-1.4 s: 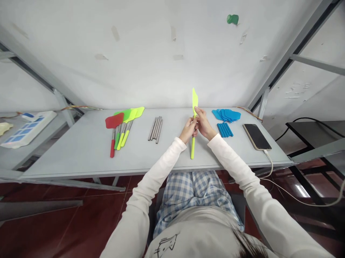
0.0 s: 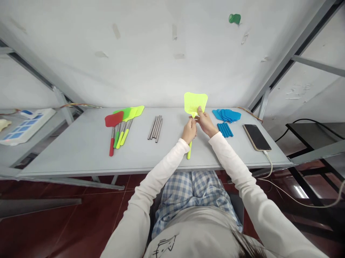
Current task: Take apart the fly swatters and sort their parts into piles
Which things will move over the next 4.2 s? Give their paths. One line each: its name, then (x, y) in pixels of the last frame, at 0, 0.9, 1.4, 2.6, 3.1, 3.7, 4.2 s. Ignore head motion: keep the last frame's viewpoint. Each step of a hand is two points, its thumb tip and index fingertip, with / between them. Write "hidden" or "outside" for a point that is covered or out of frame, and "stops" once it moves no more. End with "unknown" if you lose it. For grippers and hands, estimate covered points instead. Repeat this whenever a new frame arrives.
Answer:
yellow swatter head: (195, 102) (190, 99) (191, 102) (218, 88) (231, 108) (232, 115) (233, 115)
metal swatter rod: (192, 129) (191, 125) (193, 125) (190, 123) (187, 122) (189, 123) (194, 122)
yellow swatter handle: (190, 150) (189, 149) (193, 148) (186, 161) (186, 156) (189, 155) (193, 153)
left hand: (196, 118)/(197, 124) (195, 115)/(192, 122) (198, 109)/(192, 117) (195, 116)/(189, 127) (191, 116)/(185, 124) (192, 117)/(188, 124) (196, 115)/(199, 122)

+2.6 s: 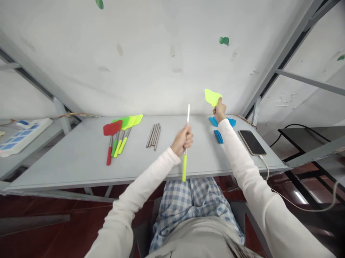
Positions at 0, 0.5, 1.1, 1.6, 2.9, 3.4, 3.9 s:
yellow swatter head: (212, 97) (226, 116) (227, 121) stops
metal swatter rod: (187, 130) (185, 129) (187, 130) (191, 129) (198, 126) (202, 126) (181, 132)
yellow swatter handle: (184, 168) (185, 163) (187, 162) (192, 160) (191, 134) (173, 135) (177, 128)
left hand: (192, 123)/(186, 134) (188, 123)/(183, 132) (189, 125)/(185, 132) (193, 123)/(196, 129) (192, 134)/(190, 136) (176, 133)/(178, 136) (178, 133)/(178, 126)
right hand: (215, 94)/(215, 103) (232, 111)/(232, 117) (233, 119)/(239, 120) (189, 109)/(189, 115) (203, 116)/(203, 123) (211, 112)/(211, 117) (182, 123)/(184, 125)

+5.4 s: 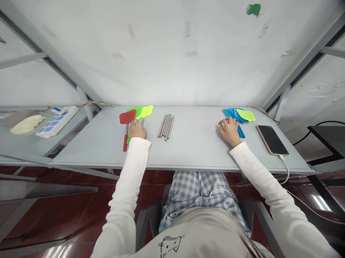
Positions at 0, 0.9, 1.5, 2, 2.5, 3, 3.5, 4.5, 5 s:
yellow swatter head: (147, 110) (218, 103) (206, 98) (215, 101) (216, 105) (208, 110) (213, 99) (218, 93) (252, 98)
metal swatter rod: hidden (204, 119) (205, 119) (206, 120) (206, 126) (202, 132) (204, 129) (207, 132) (198, 128)
yellow swatter handle: hidden hidden (204, 135) (197, 139) (198, 147) (197, 152) (195, 164) (200, 167) (192, 172)
left hand: (143, 129)/(141, 126) (200, 128)/(203, 122) (206, 116)/(209, 119) (206, 124)/(206, 126) (209, 128)/(208, 132) (207, 115)/(205, 122) (209, 119)/(204, 129) (215, 108)/(209, 120) (204, 108)/(196, 120)
right hand: (221, 125)/(219, 124) (219, 104)/(217, 105) (204, 107)/(205, 111) (207, 107)/(210, 112) (217, 105)/(212, 113) (209, 107)/(208, 117) (213, 93)/(212, 103) (218, 87)/(215, 99) (256, 92)/(257, 100)

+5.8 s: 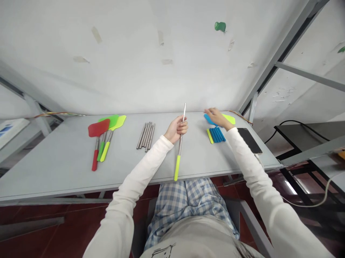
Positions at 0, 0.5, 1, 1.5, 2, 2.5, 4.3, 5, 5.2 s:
metal swatter rod: (182, 129) (194, 116) (196, 120) (194, 120) (198, 120) (171, 132) (155, 133) stops
yellow swatter handle: (177, 168) (182, 143) (180, 141) (183, 130) (179, 142) (161, 128) (207, 135) stops
yellow swatter head: (120, 121) (120, 121) (120, 121) (120, 121) (120, 121) (120, 121) (130, 112) (196, 112) (207, 116)
metal swatter rod: (110, 136) (110, 136) (110, 136) (110, 136) (110, 136) (110, 136) (127, 129) (188, 133) (193, 135)
yellow swatter handle: (105, 151) (105, 151) (105, 151) (105, 151) (105, 151) (105, 151) hidden (179, 150) (181, 152)
left hand: (186, 115)/(186, 119) (186, 141)/(186, 141) (181, 144)/(181, 146) (183, 135)/(182, 136) (179, 142)/(174, 150) (164, 132)/(167, 131) (126, 134)/(125, 134) (189, 131)/(191, 132) (193, 134)/(194, 136)
right hand: (205, 111)/(205, 115) (203, 94)/(201, 104) (209, 100)/(211, 105) (204, 109)/(198, 117) (209, 105)/(208, 113) (171, 123)/(173, 124) (187, 127)/(184, 128) (196, 117)/(192, 122) (190, 119)/(192, 124)

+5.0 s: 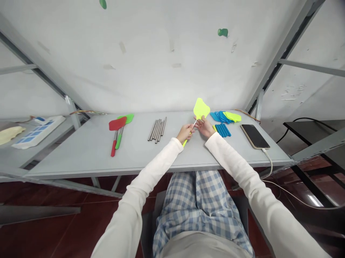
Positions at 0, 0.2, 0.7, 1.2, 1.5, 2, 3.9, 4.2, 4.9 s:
yellow swatter head: (201, 108) (211, 112) (196, 107) (198, 106) (199, 106) (194, 111) (208, 108) (206, 116) (205, 116)
metal swatter rod: (193, 128) (198, 129) (192, 126) (191, 125) (193, 126) (190, 127) (176, 130) (174, 127) (200, 108)
yellow swatter handle: (185, 143) (187, 144) (188, 144) (185, 143) (186, 143) (187, 148) (174, 167) (174, 164) (190, 133)
left hand: (195, 126)/(196, 126) (198, 128)/(199, 129) (192, 125)/(195, 124) (194, 124)/(197, 121) (195, 124)/(199, 123) (197, 116)/(192, 125) (179, 111)/(174, 117) (176, 110)/(174, 113) (192, 131)/(192, 131)
right hand: (201, 113)/(197, 117) (195, 115)/(198, 119) (202, 112)/(199, 114) (200, 110)/(199, 112) (202, 110)/(200, 113) (197, 108)/(201, 117) (212, 102)/(214, 108) (212, 109)/(215, 110) (207, 89)/(205, 97)

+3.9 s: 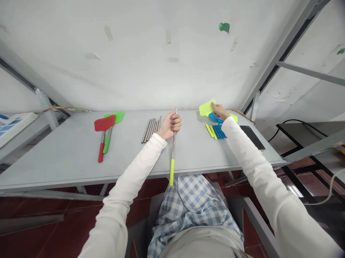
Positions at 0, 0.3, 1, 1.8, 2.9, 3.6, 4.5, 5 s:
yellow swatter head: (206, 108) (204, 117) stops
metal swatter rod: (175, 133) (172, 131) (200, 110) (200, 113) (206, 109) hidden (160, 126) (159, 126)
yellow swatter handle: (172, 173) (172, 169) (189, 136) (185, 122) (178, 131) (177, 122) (203, 131) (207, 130)
green fly swatter: (110, 131) (110, 131) (110, 131) (110, 131) (110, 131) (110, 131) (110, 131) (120, 129)
left hand: (177, 112)/(172, 119) (173, 110)/(171, 115) (191, 133)/(191, 133) (186, 126)/(187, 127) (178, 132)/(174, 138) (178, 127)/(178, 122) (153, 129)/(156, 128) (120, 133)/(116, 130)
right hand: (210, 102)/(213, 109) (209, 110)/(213, 111) (206, 88)/(203, 97) (208, 105)/(205, 107) (217, 98)/(217, 105) (183, 118)/(182, 120) (201, 128)/(200, 125) (204, 123)/(202, 120)

